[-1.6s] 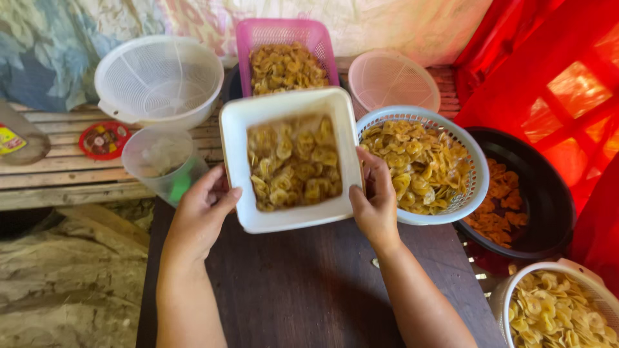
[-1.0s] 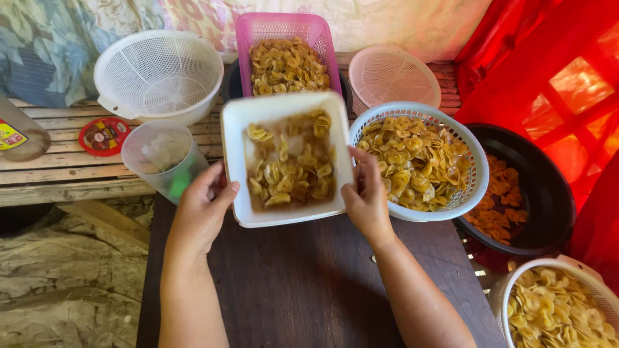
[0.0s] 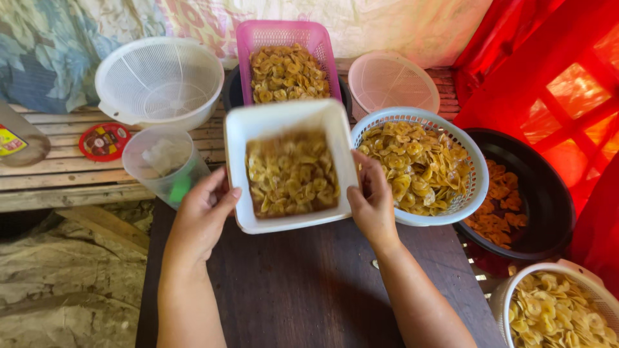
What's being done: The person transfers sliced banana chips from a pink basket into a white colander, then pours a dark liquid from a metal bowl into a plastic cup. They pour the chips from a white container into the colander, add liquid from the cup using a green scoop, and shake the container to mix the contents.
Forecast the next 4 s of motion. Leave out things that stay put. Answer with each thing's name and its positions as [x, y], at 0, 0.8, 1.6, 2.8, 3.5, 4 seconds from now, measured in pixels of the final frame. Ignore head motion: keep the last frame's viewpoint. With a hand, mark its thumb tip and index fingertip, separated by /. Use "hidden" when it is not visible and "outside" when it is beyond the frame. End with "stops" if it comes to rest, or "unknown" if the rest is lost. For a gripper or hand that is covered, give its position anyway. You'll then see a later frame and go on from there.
left hand: [238, 191]/[236, 169] [239, 195]/[240, 177] stops

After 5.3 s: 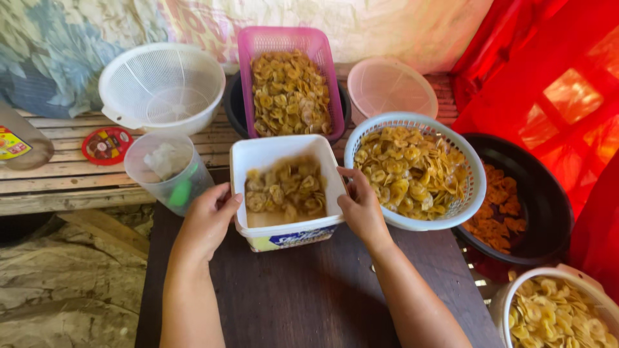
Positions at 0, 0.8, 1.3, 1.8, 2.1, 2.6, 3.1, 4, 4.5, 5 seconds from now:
white square plastic container: [287, 190] [286, 192] [287, 183] [285, 170] [286, 187] [285, 174] [286, 166] [286, 191] [284, 185] [285, 169]
left hand: [244, 193]/[246, 187] [242, 195]/[244, 184] [242, 194]/[245, 183] [238, 194]/[240, 179] [242, 196]/[247, 187] [239, 194]/[240, 176] [239, 194]/[239, 179] [242, 196]/[245, 187] [242, 198]/[245, 188] [239, 195]/[238, 178]
right hand: [340, 198]/[336, 169] [341, 201]/[338, 173] [343, 196]/[343, 167] [345, 196]/[347, 166] [342, 197]/[339, 168] [342, 196]/[344, 167] [345, 194]/[348, 162] [339, 201]/[337, 172] [340, 200]/[338, 170] [344, 195]/[346, 166]

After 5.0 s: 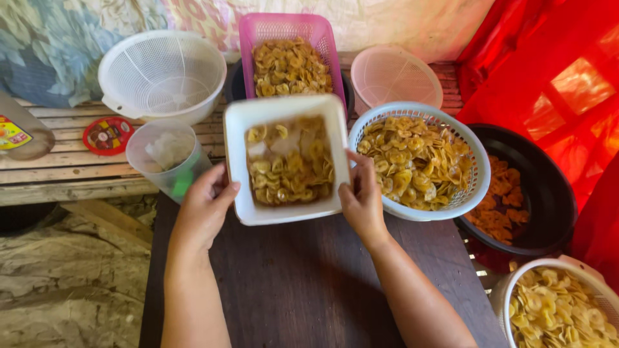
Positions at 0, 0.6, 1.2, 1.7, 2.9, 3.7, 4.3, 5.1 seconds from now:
white square plastic container: [286, 159] [287, 178] [290, 177] [289, 179] [287, 196] stops
pink rectangular basket: [290, 67] [290, 67] [290, 67] [290, 67] [290, 67] [286, 73] [285, 13] [168, 51]
white round mesh colander: [162, 78] [162, 78] [162, 78] [162, 78] [162, 78] [162, 78] [154, 94] [170, 108]
left hand: [240, 184]/[239, 167] [243, 189]/[245, 178] [243, 186]/[245, 172] [246, 187]/[249, 179] [234, 213]/[227, 194] [151, 126]/[156, 113] [114, 135]/[118, 130] [138, 128]/[124, 112]
right hand: [345, 185]/[349, 156] [341, 190]/[340, 161] [345, 191]/[344, 162] [341, 189]/[340, 162] [333, 109]/[336, 103] [324, 84]/[325, 86] [330, 35]/[329, 40] [210, 66]/[220, 45]

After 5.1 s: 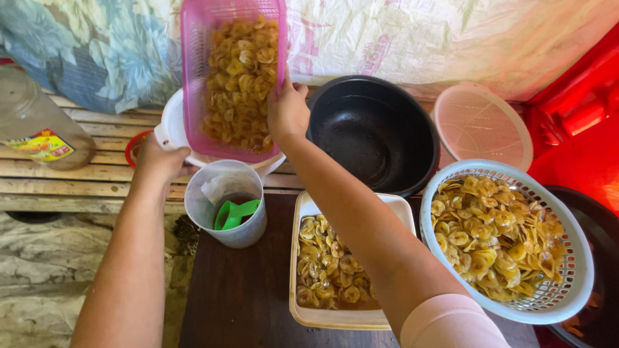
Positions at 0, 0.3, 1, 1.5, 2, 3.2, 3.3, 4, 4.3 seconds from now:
pink rectangular basket: [235, 77] [221, 71] [199, 80] [230, 75] [187, 36] [242, 29] [288, 36] [381, 116] [398, 123]
left hand: [185, 151]/[172, 131] [182, 153]/[173, 131] [172, 151]/[166, 138] [171, 153]/[165, 137] [172, 151]/[163, 135] [174, 149]/[167, 145] [155, 139]/[135, 136] [331, 133]/[314, 109] [342, 141]/[323, 127]
right hand: [273, 90]/[287, 67] [264, 95]/[275, 67] [263, 98]/[273, 62] [273, 117]/[277, 107] [281, 88]/[282, 44] [313, 78]/[316, 48] [343, 58]/[349, 30] [421, 124]/[430, 114] [513, 150]/[525, 136]

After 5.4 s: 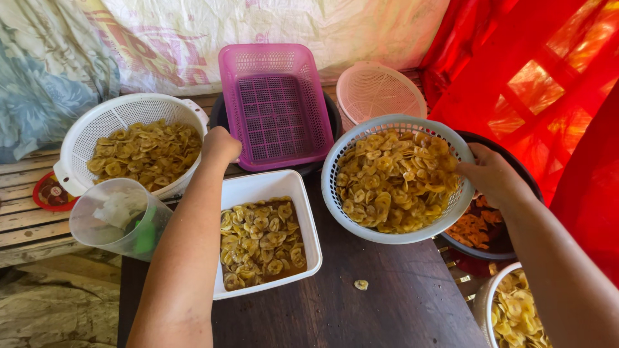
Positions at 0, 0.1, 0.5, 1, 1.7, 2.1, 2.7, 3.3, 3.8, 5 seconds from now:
pink rectangular basket: [277, 106] [274, 105] [271, 103] [273, 105] [273, 105] [273, 105] [272, 105] [264, 106] [277, 107] [275, 104]
light blue round colander: [399, 179] [399, 177] [419, 159] [436, 160] [435, 161] [436, 165] [434, 168] [344, 88] [290, 78] [293, 23]
left hand: [234, 144]/[234, 146] [234, 143]/[234, 146] [238, 139]/[230, 139] [251, 177]/[249, 174] [274, 179]/[271, 169] [334, 179]/[345, 167] [242, 148]/[232, 136] [236, 148]/[224, 122] [238, 150]/[227, 122] [240, 142]/[225, 121]
right hand: [453, 165]/[453, 151] [459, 164]/[459, 152] [490, 144]/[493, 124] [508, 137]/[507, 118] [504, 143]/[507, 122] [500, 141]/[504, 118] [500, 144]/[503, 122] [401, 62]/[407, 40] [326, 48]/[331, 33] [331, 51]/[320, 22]

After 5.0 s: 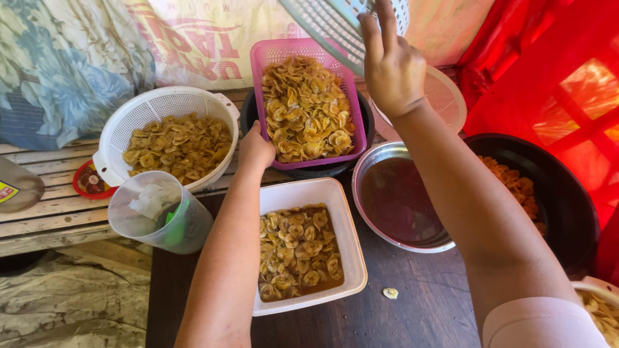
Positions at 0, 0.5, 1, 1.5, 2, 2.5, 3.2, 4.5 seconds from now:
light blue round colander: [343, 21] [336, 46] [362, 47] [262, 36] outside [5, 273] outside [31, 310]
stainless steel bowl: [406, 198] [406, 198] [406, 198] [406, 198] [410, 195] [421, 196] [365, 104] [203, 106]
left hand: [271, 141]/[257, 118] [270, 142]/[261, 131] [286, 110]/[271, 100] [202, 78]/[202, 67] [2, 225]/[3, 218] outside outside outside
right hand: [376, 50]/[368, 20] [393, 74]/[386, 53] [416, 84]/[443, 52] [485, 150]/[499, 141] [448, 227]/[445, 224] [469, 220]/[461, 222] [433, 127]/[423, 127] [262, 106]/[259, 113]

